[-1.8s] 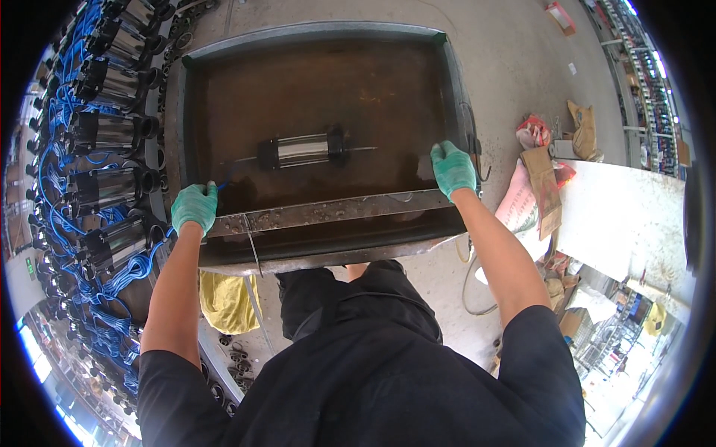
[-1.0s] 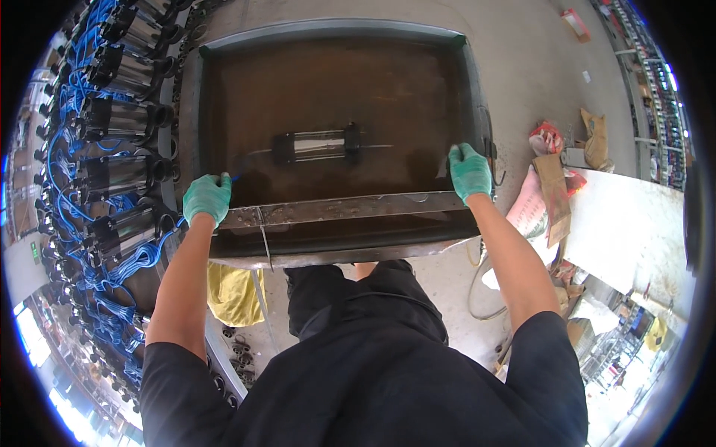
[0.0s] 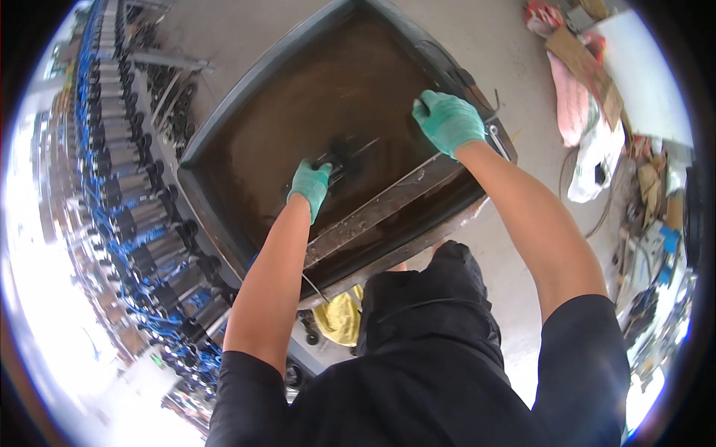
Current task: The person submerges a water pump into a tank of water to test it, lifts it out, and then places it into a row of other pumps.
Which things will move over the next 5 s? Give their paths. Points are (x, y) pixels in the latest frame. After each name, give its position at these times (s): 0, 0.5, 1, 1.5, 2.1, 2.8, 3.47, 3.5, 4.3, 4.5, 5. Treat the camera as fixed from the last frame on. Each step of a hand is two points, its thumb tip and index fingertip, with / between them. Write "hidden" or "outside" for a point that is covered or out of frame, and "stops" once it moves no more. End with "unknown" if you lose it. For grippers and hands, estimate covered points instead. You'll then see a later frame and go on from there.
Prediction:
steel and black water pump with blue cable: (327, 170) (334, 169) (325, 180) (329, 180) (299, 198) (308, 312) (336, 275) stops
metal T-handle air fitting: (365, 146) (366, 155) (361, 169) (365, 172) (342, 177) (386, 244) (417, 210) (417, 209) (434, 201) (436, 198) (442, 188)
left hand: (328, 164)/(324, 163) (329, 171)/(324, 170) (323, 185)/(318, 185) (327, 185)/(322, 183) (284, 208)/(275, 223) (363, 271)/(349, 277) (286, 303)/(270, 288) (286, 302)/(273, 286) (293, 295)/(286, 280) (282, 273)/(294, 274) (280, 273)/(292, 272)
right hand: (424, 100)/(432, 106) (420, 103)/(426, 109) (419, 105)/(425, 109) (419, 105)/(427, 107) (418, 109)/(422, 104) (396, 231)/(392, 229) (411, 203)/(421, 215) (412, 203)/(422, 215) (425, 212)/(415, 199) (428, 224)/(411, 200) (432, 207)/(426, 197)

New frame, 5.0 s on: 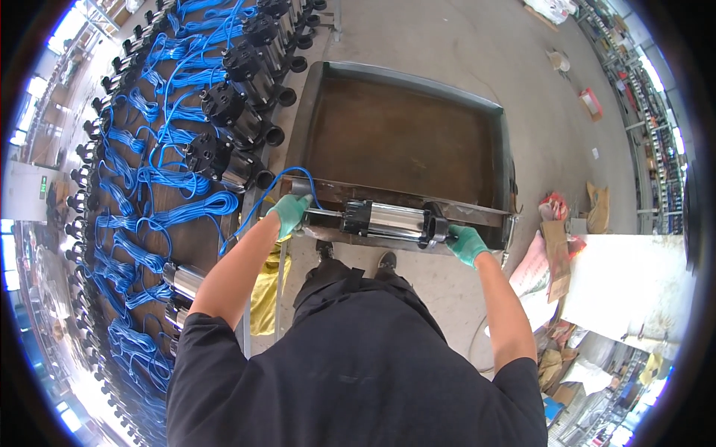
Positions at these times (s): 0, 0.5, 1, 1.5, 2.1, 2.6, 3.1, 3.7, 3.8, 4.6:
steel and black water pump with blue cable: (395, 222) (395, 222) (395, 222) (395, 222) (395, 222) (395, 222) (415, 224) (463, 229) (461, 228) (394, 222)
metal T-handle air fitting: (454, 236) (455, 238) (459, 237) (458, 237) (456, 236) (447, 235) (496, 248) hidden hidden hidden
left hand: (314, 196)/(315, 205) (314, 199)/(314, 207) (317, 200)/(317, 198) (303, 203)/(308, 205) (277, 183)/(281, 189) (304, 188)/(302, 184) (312, 184)/(324, 202) (393, 196)/(411, 198) (391, 197)/(410, 198) (284, 188)/(295, 197)
right hand: (449, 238)/(446, 232) (451, 231)/(448, 235) (455, 230)/(450, 222) (462, 223)/(454, 224) (452, 241)/(444, 229) (449, 240)/(448, 239) (498, 241)/(497, 241) (463, 234)/(464, 230) (461, 234)/(462, 230) (436, 224)/(445, 216)

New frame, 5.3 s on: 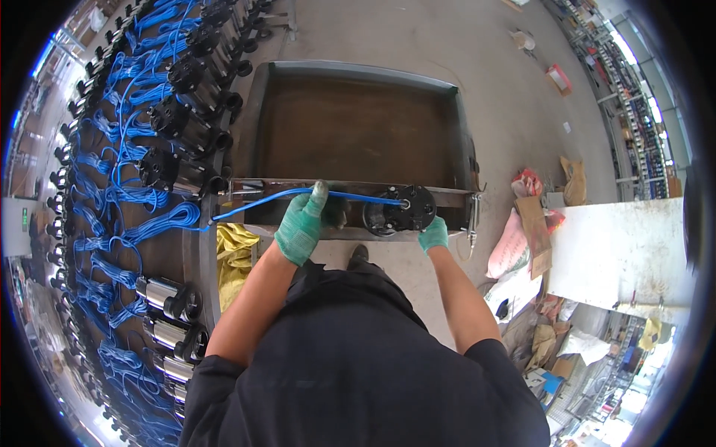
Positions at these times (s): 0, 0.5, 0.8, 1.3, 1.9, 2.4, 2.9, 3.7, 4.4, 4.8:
steel and black water pump with blue cable: (399, 211) (383, 209) (363, 207) (352, 213) (171, 245) (166, 248) stops
steel and black water pump with blue cable: (179, 174) (179, 174) (179, 174) (179, 174) (179, 174) (179, 174) (179, 174) (177, 226) (355, 218) (348, 213)
coiled blue cable bundle: (163, 223) (163, 223) (163, 223) (164, 226) (64, 264) (110, 242) stops
left hand: (321, 180)/(344, 199) (254, 202)/(262, 192) (182, 229)/(178, 228) (191, 212)/(192, 218) (91, 265)/(76, 265) (141, 241)/(128, 243) (153, 200)/(155, 193) (169, 206)/(189, 201) (283, 205)/(287, 209) (286, 206)/(283, 218)
right hand: (420, 221)/(420, 210) (426, 214)/(421, 199) (413, 210)/(401, 184) (403, 209)/(389, 189) (204, 240)/(206, 232) (215, 230)/(223, 221) (365, 213)/(366, 215) (334, 217)/(335, 214) (396, 214)/(397, 198) (384, 206)/(394, 193)

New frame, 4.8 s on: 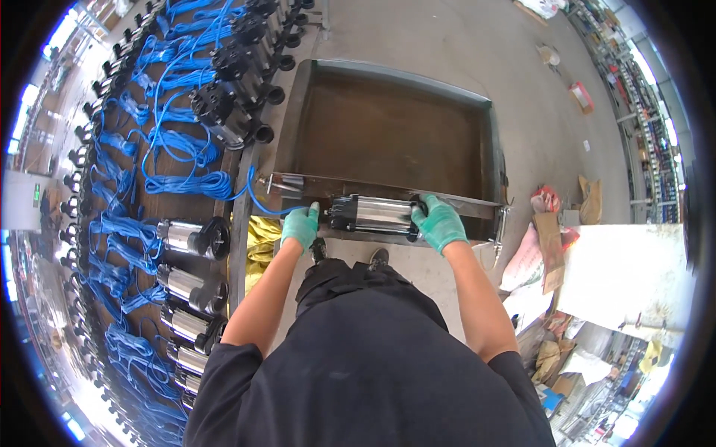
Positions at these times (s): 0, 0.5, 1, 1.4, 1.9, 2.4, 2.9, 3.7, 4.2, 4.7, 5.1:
steel and black water pump with blue cable: (378, 215) (360, 210) (354, 209) (358, 209) (359, 207) (359, 208) (358, 209) (367, 209) (370, 207) (367, 208) (365, 211)
metal T-handle air fitting: hidden hidden (488, 227) (447, 229) (429, 224) (429, 226) (431, 223) (431, 231) (437, 229) (427, 223) (427, 228)
left hand: (317, 204)/(312, 216) (338, 223)/(314, 204) (334, 220)/(312, 203) (334, 221)/(314, 204) (338, 219)/(319, 199) (338, 221)/(318, 200) (338, 220)/(316, 200) (349, 221)/(323, 205) stops
right hand: (418, 211)/(426, 198) (487, 240)/(488, 244) (485, 230)/(485, 228) (452, 230)/(448, 224) (428, 217)/(423, 215) (429, 217)/(421, 222) (437, 207)/(426, 211) (435, 219)/(428, 222) (438, 227)/(435, 212) (426, 212)/(421, 213) (423, 234)/(428, 220)

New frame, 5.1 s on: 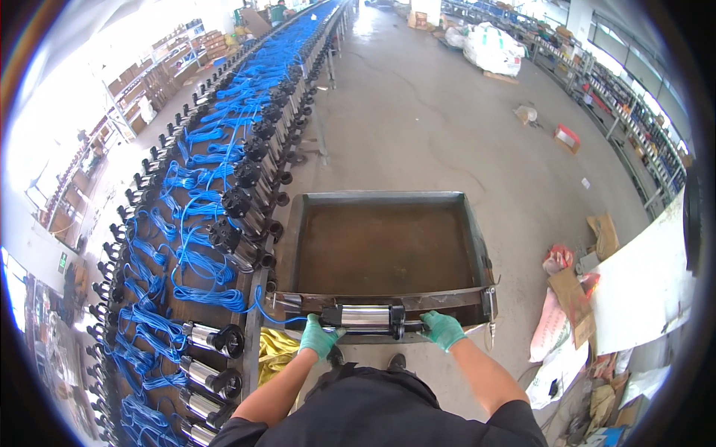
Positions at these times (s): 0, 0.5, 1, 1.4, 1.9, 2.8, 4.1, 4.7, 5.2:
steel and black water pump with blue cable: (365, 318) (357, 315) (353, 316) (351, 316) (354, 318) (357, 316) (366, 319) (369, 318) (373, 318)
air hose with metal nozzle: (492, 329) (492, 329) (492, 320) (484, 297) (441, 344) (441, 345) (485, 324) stops
left hand: (344, 329)/(326, 317) (334, 328)/(319, 312) (328, 327)/(317, 310) (330, 328)/(316, 311) (333, 327)/(317, 313) (335, 324)/(317, 314) (268, 298)/(267, 296) (281, 293)/(281, 293) (296, 309)/(301, 310)
right hand: (420, 332)/(425, 318) (411, 323)/(414, 318) (486, 316)/(502, 312) (477, 288)/(488, 284) (435, 313)/(429, 314) (435, 314)/(429, 315) (403, 290)/(408, 282) (397, 293)/(400, 290) (399, 293)/(402, 290)

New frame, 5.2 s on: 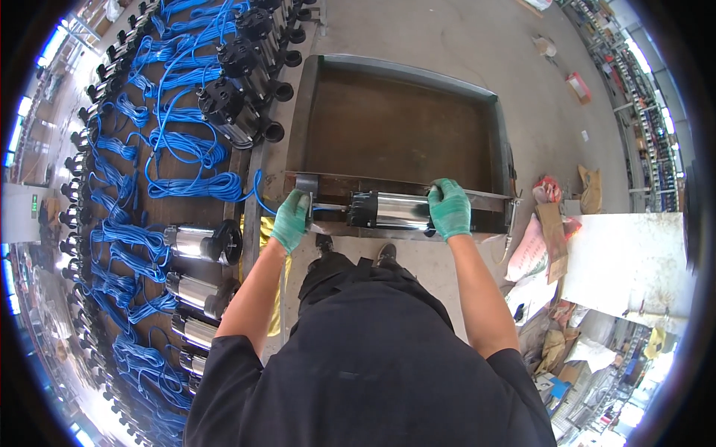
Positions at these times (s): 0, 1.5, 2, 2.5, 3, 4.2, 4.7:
left hand: (307, 196)/(311, 197) (317, 216)/(316, 205) (316, 212)/(316, 197) (317, 207)/(316, 204) (311, 217)/(307, 213) (306, 192)/(307, 208) (311, 209)/(310, 197)

